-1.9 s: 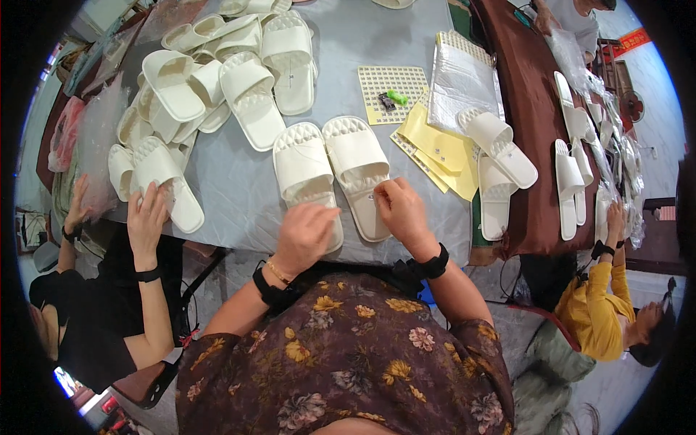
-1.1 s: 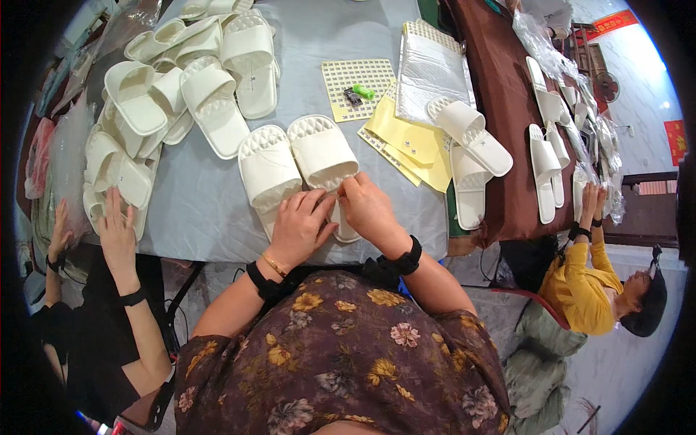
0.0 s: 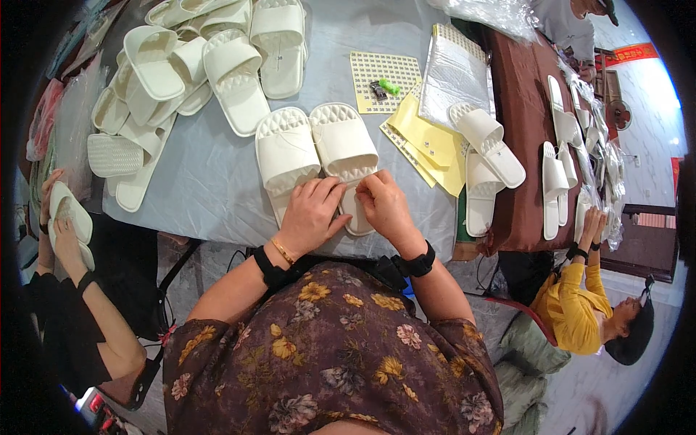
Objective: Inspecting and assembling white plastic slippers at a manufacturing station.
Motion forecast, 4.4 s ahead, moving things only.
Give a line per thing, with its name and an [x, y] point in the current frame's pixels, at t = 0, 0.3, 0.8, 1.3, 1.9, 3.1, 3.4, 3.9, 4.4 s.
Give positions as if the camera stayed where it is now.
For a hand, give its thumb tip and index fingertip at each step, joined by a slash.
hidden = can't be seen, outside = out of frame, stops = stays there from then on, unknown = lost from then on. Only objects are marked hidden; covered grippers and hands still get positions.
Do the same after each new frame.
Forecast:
right hand: [362, 193]/[362, 186] [366, 190]/[363, 185] [360, 187]/[363, 184] [365, 186]/[367, 183] [412, 171]/[413, 170] [441, 152]/[445, 151] [434, 153]/[438, 154] [382, 180]/[384, 178] [362, 187]/[366, 187]

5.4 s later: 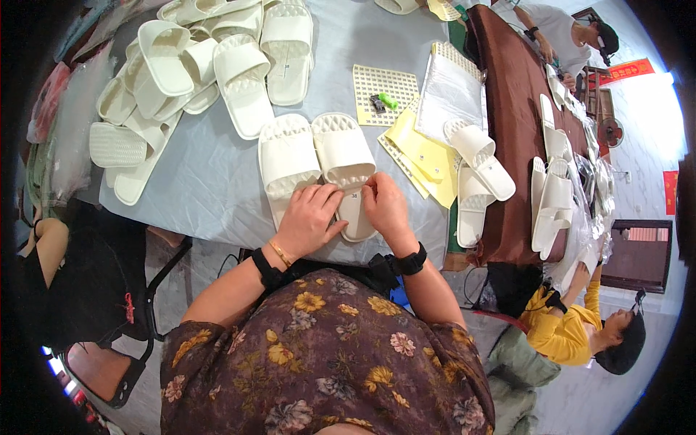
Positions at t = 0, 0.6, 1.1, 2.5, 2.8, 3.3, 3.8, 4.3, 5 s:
white plastic slipper: [555, 201] [555, 201] [555, 201] [538, 186] [562, 190] [355, 200] [296, 167] [297, 159] [297, 159]
white plastic slipper: hidden hidden hidden [553, 202] [581, 202] [398, 167] [350, 159] [354, 167] [354, 167]
left hand: [343, 224]/[341, 193] [338, 204]/[332, 180] [343, 198]/[324, 166] [263, 181]/[261, 161] [276, 190]/[275, 169] [326, 224]/[329, 211] [273, 158]/[263, 137] [345, 214]/[348, 192] [343, 215]/[342, 192]
right hand: [359, 190]/[369, 185] [374, 193]/[375, 191] [373, 196]/[375, 195] [550, 205]/[551, 214] [575, 210]/[572, 217] [392, 186]/[398, 177] [338, 184]/[337, 164] [362, 196]/[362, 190] [354, 194]/[359, 194]

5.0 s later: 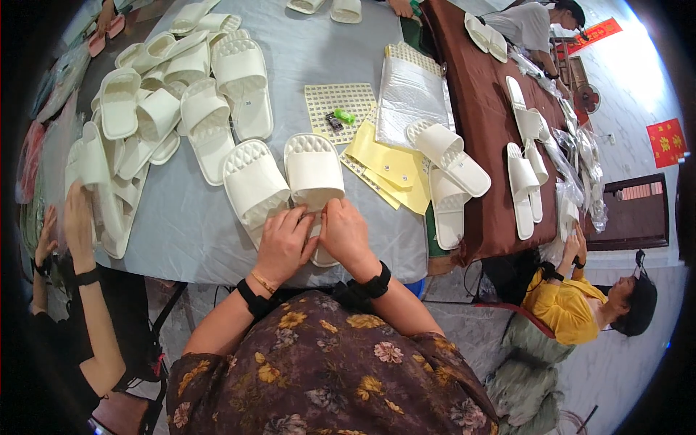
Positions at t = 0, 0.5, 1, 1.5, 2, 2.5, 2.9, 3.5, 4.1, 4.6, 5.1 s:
white plastic slipper: [259, 195] [259, 195] [259, 195] [259, 195] [259, 195] [259, 195] [259, 195] [260, 194] [210, 176] [199, 181] [189, 148]
white plastic slipper: [316, 189] [316, 189] [316, 189] [316, 189] [316, 189] [316, 189] [316, 189] [316, 194] [280, 183] [273, 186] [243, 176]
left hand: [316, 239]/[311, 217] [318, 238]/[313, 215] [318, 237]/[313, 215] [318, 237]/[313, 214] [318, 237]/[315, 214] [318, 236]/[322, 226] [305, 235]/[310, 222] [318, 220]/[300, 185] [207, 212]/[230, 184] [199, 209]/[222, 181] [239, 194]/[217, 160]
right hand: [325, 215]/[329, 215] [333, 215]/[334, 214] [329, 217]/[329, 213] [326, 217]/[332, 205] [329, 210]/[336, 206] [338, 210]/[343, 208] [344, 210]/[346, 209] [345, 210]/[347, 209] [355, 206]/[352, 205] stops

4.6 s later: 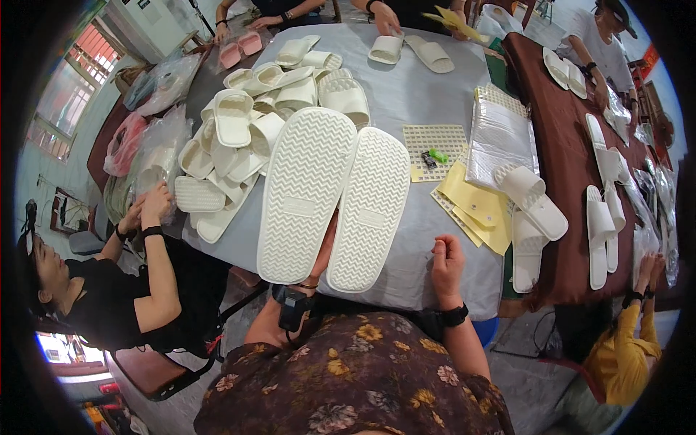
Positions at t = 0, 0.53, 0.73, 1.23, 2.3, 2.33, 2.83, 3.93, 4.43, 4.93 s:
white plastic slipper: [304, 196] [302, 167] [266, 132] [236, 100] hidden hidden hidden hidden hidden hidden
white plastic slipper: [369, 210] [345, 196] [311, 151] [265, 125] hidden hidden hidden hidden hidden hidden
white plastic slipper: [599, 232] [599, 232] [599, 232] [599, 232] [591, 218] [592, 218] [593, 217] [348, 246] [348, 228] [348, 228]
white plastic slipper: [614, 214] [614, 214] [614, 214] [614, 214] [610, 213] [611, 213] [610, 209] [407, 221] stops
left hand: [301, 218]/[325, 200] [338, 211]/[323, 181] [310, 162]/[291, 140] [274, 123]/[266, 105] [320, 251]/[318, 237] [324, 251]/[322, 236] [359, 233]/[349, 205] [337, 256]/[318, 226] [382, 271]/[389, 248] [399, 270]/[400, 243]
right hand: [438, 242]/[436, 240] [439, 241]/[438, 241] [441, 242]/[439, 242] [469, 240]/[467, 238] [606, 223]/[606, 219] [607, 223]/[607, 219] [616, 219]/[615, 213] [428, 244]/[428, 225] [414, 247]/[414, 237] [414, 242]/[416, 240]

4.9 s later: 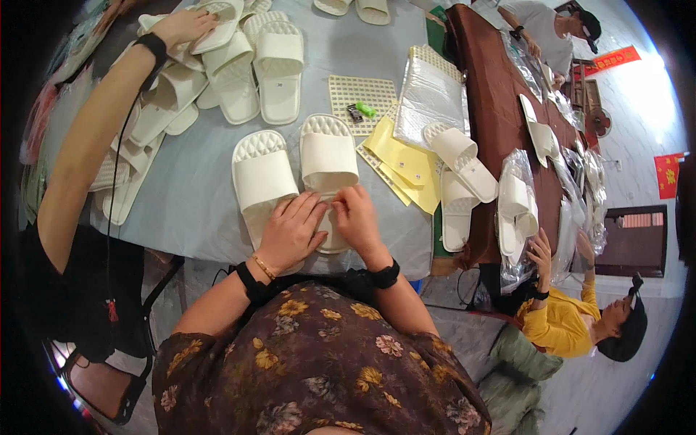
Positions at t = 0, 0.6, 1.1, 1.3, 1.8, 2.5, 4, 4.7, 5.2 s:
left hand: [323, 233]/[323, 204] [324, 233]/[324, 205] [324, 232]/[325, 204] [325, 232]/[327, 205] [324, 233]/[330, 205] [322, 231]/[329, 201] [321, 234]/[328, 209] [304, 235]/[305, 220] [320, 220]/[303, 181]
right hand: [338, 201]/[339, 199] [335, 202]/[338, 203] [339, 197]/[344, 190] [341, 196]/[346, 189] [529, 348]/[524, 343] outside/[551, 433] outside [447, 239]/[459, 239] [346, 205]/[349, 179]

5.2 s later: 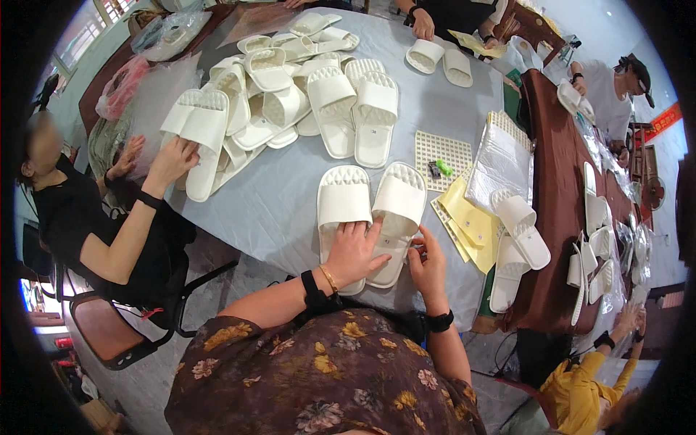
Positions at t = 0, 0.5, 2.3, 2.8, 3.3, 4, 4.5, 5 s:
white plastic slipper: [344, 217] [339, 202] hidden hidden hidden hidden hidden hidden
white plastic slipper: [577, 277] [577, 277] [577, 277] [583, 275] [632, 286] [419, 179] [359, 163] [367, 180]
white plastic slipper: [588, 261] [588, 261] [588, 261] [588, 261] [583, 289] [497, 233] [407, 185] [406, 191]
left hand: [386, 257]/[379, 220] [374, 243]/[367, 207] unknown
right hand: [411, 250]/[419, 228] [414, 249]/[418, 234] [512, 263]/[518, 256] [572, 307]/[582, 303] [603, 317]/[613, 305] [438, 269]/[432, 245] [390, 245]/[402, 224] [383, 253]/[392, 236]

